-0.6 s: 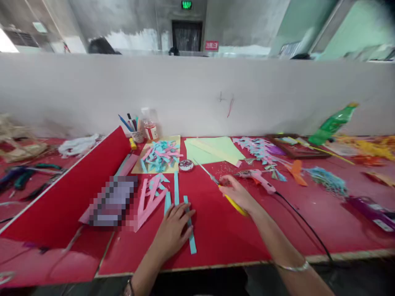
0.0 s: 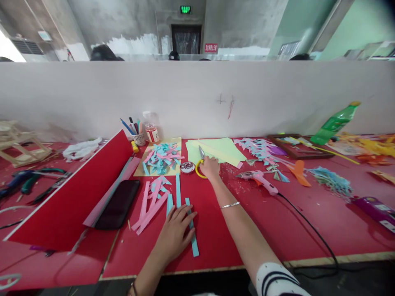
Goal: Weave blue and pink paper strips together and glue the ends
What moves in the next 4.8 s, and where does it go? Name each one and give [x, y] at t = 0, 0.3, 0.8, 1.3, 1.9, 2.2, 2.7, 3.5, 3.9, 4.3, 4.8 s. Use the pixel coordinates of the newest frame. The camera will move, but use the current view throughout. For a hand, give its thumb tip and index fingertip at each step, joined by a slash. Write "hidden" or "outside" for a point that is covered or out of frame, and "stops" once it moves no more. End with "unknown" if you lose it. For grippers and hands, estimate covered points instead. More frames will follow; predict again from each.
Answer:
folded blue paper strip: [192, 229] [192, 229] [189, 218] [186, 207] [191, 203] [196, 205] [203, 198] [210, 188] [214, 193] stops
folded pink paper strip: [152, 213] [152, 213] [158, 204] [154, 207] [175, 179] [182, 183] [183, 189] [185, 182] stops
left hand: [189, 228]/[197, 215] [188, 224]/[193, 211] [161, 208]/[156, 197] [160, 196]/[156, 201] [173, 173]/[177, 180] [182, 178]/[186, 180] [182, 179]/[185, 177] [182, 181]/[188, 180] [186, 183]/[188, 184] stops
right hand: [203, 163]/[203, 160] [191, 194]/[187, 188] [190, 202]/[188, 192] [194, 197]/[190, 189] [198, 190]/[197, 185] [204, 185]/[202, 187] [217, 175]/[213, 181] [216, 176]/[216, 175] [214, 174]/[213, 176] [211, 176]/[210, 175] [209, 178]/[209, 176]

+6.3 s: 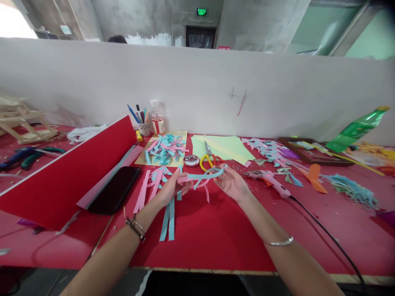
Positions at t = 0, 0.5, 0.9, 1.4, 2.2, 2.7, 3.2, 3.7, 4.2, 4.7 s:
folded blue paper strip: [205, 176] [223, 188] [223, 192] [207, 179] [203, 183] [200, 182] [197, 181] [199, 190] [188, 198] [185, 197]
folded pink paper strip: [196, 181] [198, 179] [198, 177] [198, 179] [202, 183] [207, 186] [215, 186] [221, 185] [204, 184] [212, 196]
left hand: [184, 170]/[188, 187] [194, 184]/[196, 188] [189, 180]/[191, 181] [191, 181]/[191, 181] [195, 186]/[198, 187] [198, 189]/[200, 186] [197, 186]/[191, 163] [200, 196]/[202, 189] [200, 182]/[197, 184] [198, 181]/[193, 181]
right hand: [223, 168]/[223, 167] [232, 165]/[227, 166] [227, 166]/[225, 167] [223, 175]/[215, 171] [209, 178]/[206, 169] [202, 187]/[196, 188] [207, 177]/[204, 183] [211, 173]/[210, 179] [202, 182]/[206, 188] [203, 183]/[204, 179]

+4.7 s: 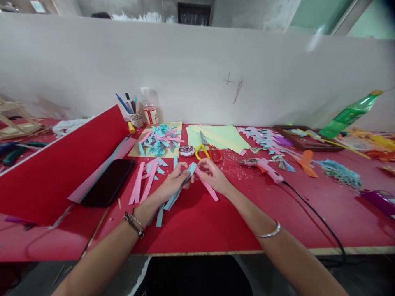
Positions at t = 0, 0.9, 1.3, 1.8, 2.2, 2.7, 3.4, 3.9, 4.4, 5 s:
folded blue paper strip: [180, 187] [179, 193] [179, 187] [178, 194] [175, 194] [166, 186] [154, 180] [157, 186] [160, 189] [164, 193]
folded pink paper strip: [207, 185] [212, 192] [213, 193] [213, 189] [203, 177] [193, 163] [185, 150] [188, 171] [195, 178] [203, 185]
folded blue paper strip: [162, 210] [162, 210] [162, 210] [162, 210] [162, 210] [162, 210] [162, 210] [162, 210] [164, 207] [200, 192]
left hand: [192, 171]/[188, 171] [195, 174]/[194, 185] [193, 172]/[192, 179] [193, 173]/[193, 176] [189, 168]/[188, 172] [176, 159]/[175, 162] [161, 151]/[159, 154] [167, 157]/[168, 154] [173, 165]/[174, 161] [176, 171]/[176, 168]
right hand: [198, 172]/[199, 168] [195, 176]/[193, 173] [194, 175]/[197, 183] [195, 174]/[194, 181] [197, 174]/[196, 182] [204, 165]/[200, 166] [211, 160]/[207, 161] [191, 183]/[187, 176] [164, 178]/[163, 179] [204, 155]/[202, 157]

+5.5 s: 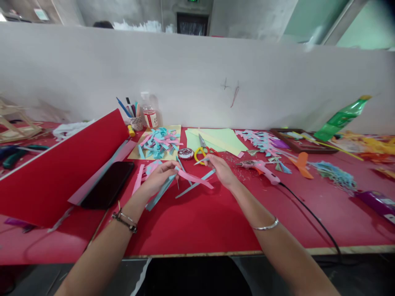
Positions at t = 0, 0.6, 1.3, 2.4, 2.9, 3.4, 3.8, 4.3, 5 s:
folded blue paper strip: [162, 192] [160, 190] [160, 192] [163, 194] [168, 201] [167, 198] [169, 200] stops
folded pink paper strip: [195, 178] [193, 182] [192, 178] [200, 190] [202, 189] [196, 182] [200, 179] [203, 182] [205, 184]
folded blue paper strip: [196, 183] [196, 176] [191, 180] [185, 184] [186, 185] [186, 183] [189, 178] [186, 185] [197, 198]
left hand: [178, 172]/[179, 168] [173, 171]/[174, 168] [179, 170]/[179, 169] [184, 177]/[186, 176] [189, 178]/[189, 176] [183, 174]/[183, 170] [183, 174]/[184, 171] [183, 173]/[185, 172] [186, 175]/[186, 174]
right hand: [207, 157]/[207, 166] [208, 162]/[208, 165] [204, 167]/[205, 171] [192, 179]/[193, 181] [190, 176]/[191, 177] [199, 171]/[195, 169] [202, 167]/[199, 165] [199, 176]/[193, 172] [202, 178]/[194, 176]

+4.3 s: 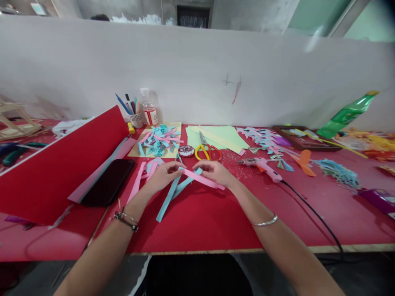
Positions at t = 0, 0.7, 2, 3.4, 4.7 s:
folded pink paper strip: [204, 180] [206, 182] [206, 183] [207, 186] [207, 189]
folded blue paper strip: [186, 183] [198, 196] [195, 194] [183, 198] [187, 205]
left hand: [184, 170]/[185, 170] [186, 173]/[186, 172] [188, 174]/[187, 172] stops
right hand: [199, 173]/[194, 170] [203, 176]/[195, 174] [200, 167]/[196, 170] [195, 173]/[191, 173] [191, 172]/[192, 173]

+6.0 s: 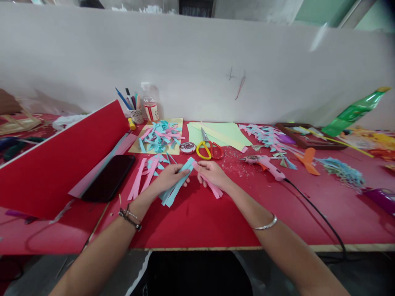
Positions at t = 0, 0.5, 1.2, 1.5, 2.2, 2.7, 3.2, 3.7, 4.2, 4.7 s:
folded blue paper strip: [175, 183] [178, 178] [183, 173] [184, 171] [189, 163] [190, 192] [185, 204] [181, 201] [178, 197] [176, 196]
folded pink paper strip: [209, 182] [212, 180] [214, 179] [214, 179] [219, 175] [222, 186] [218, 189] [217, 188] [216, 185] [215, 184]
folded blue paper strip: [180, 185] [182, 181] [186, 176] [188, 174] [193, 169] [209, 199] [194, 207] [189, 205] [189, 201] [185, 200]
left hand: [192, 171]/[190, 177] [191, 172]/[187, 178] [184, 168]/[189, 177] [189, 172]/[187, 179] [177, 156]/[192, 182] [174, 154]/[186, 181] [183, 163]/[182, 165] [194, 175]/[186, 181] stops
right hand: [193, 164]/[194, 170] [196, 162]/[195, 168] [201, 158]/[200, 165] [202, 158]/[201, 164] [210, 152]/[210, 159] [203, 165]/[205, 174] [193, 176]/[197, 183] [193, 174]/[196, 181] [194, 171]/[198, 177] [193, 176]/[200, 180]

